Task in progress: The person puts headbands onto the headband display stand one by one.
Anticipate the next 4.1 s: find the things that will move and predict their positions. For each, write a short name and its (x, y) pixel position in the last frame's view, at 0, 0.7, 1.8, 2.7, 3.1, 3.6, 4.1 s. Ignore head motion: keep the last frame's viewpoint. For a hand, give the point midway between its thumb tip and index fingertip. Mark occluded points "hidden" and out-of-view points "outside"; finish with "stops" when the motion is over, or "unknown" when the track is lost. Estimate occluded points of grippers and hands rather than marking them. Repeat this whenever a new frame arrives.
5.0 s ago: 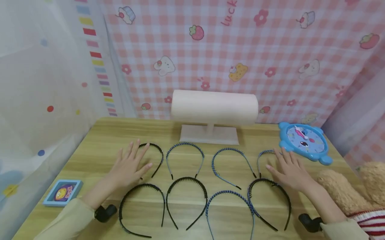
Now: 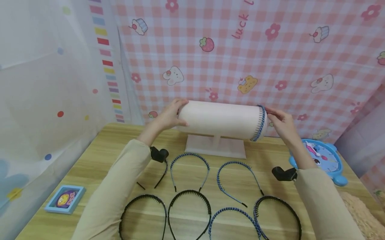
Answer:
blue toothed headband: (262, 123) (263, 122) (244, 120) (222, 118) (224, 118) (223, 119) (219, 118)
right hand: (262, 110) (254, 120) (237, 118) (218, 115) (218, 115) (219, 110) (214, 112)

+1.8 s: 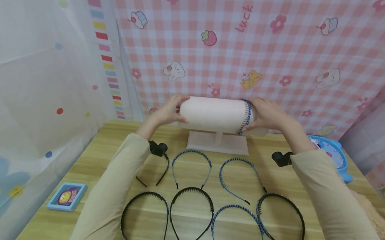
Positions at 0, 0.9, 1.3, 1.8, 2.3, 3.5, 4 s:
blue toothed headband: (247, 117) (225, 115) (226, 114) (226, 116) (221, 115) (197, 112) (195, 112)
right hand: (240, 115) (220, 112) (221, 112) (221, 107) (216, 109) (193, 107) (193, 105)

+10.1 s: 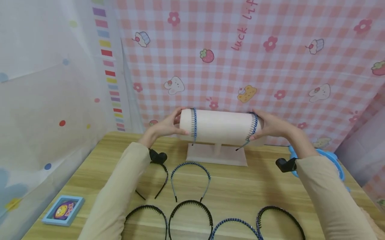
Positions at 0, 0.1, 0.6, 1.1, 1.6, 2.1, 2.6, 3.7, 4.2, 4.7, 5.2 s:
blue toothed headband: (253, 127) (253, 127) (237, 126) (221, 125) (211, 125) (206, 125) stops
blue toothed headband: (191, 178) (191, 178) (191, 178) (191, 178) (191, 178) (191, 178) (191, 178) (191, 178) (193, 177) (204, 176) (244, 182)
right hand: (246, 123) (245, 123) (231, 122) (216, 122) (205, 122) (200, 122) (204, 120) (204, 166) (205, 164) (214, 162) (248, 166)

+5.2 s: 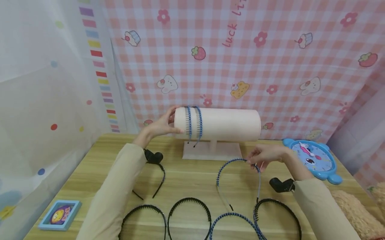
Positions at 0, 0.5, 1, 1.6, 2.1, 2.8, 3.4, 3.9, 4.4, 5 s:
blue toothed headband: (239, 177) (263, 165) (271, 137) (260, 121) (250, 123) (244, 123) (235, 124) (218, 124) (210, 124) (210, 124)
right hand: (243, 161) (266, 151) (272, 129) (258, 118) (248, 124) (236, 121) (229, 121) (213, 121) (205, 120) (205, 120)

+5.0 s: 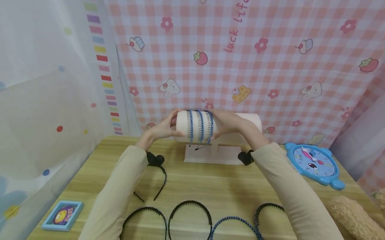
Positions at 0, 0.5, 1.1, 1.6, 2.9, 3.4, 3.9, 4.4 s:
black headband with blue decoration: (152, 181) (152, 181) (152, 181) (151, 180) (218, 176) (262, 174) (269, 137) (262, 127)
right hand: (207, 123) (206, 122) (180, 163) (165, 172) (227, 164) (257, 158) (268, 137) (257, 135)

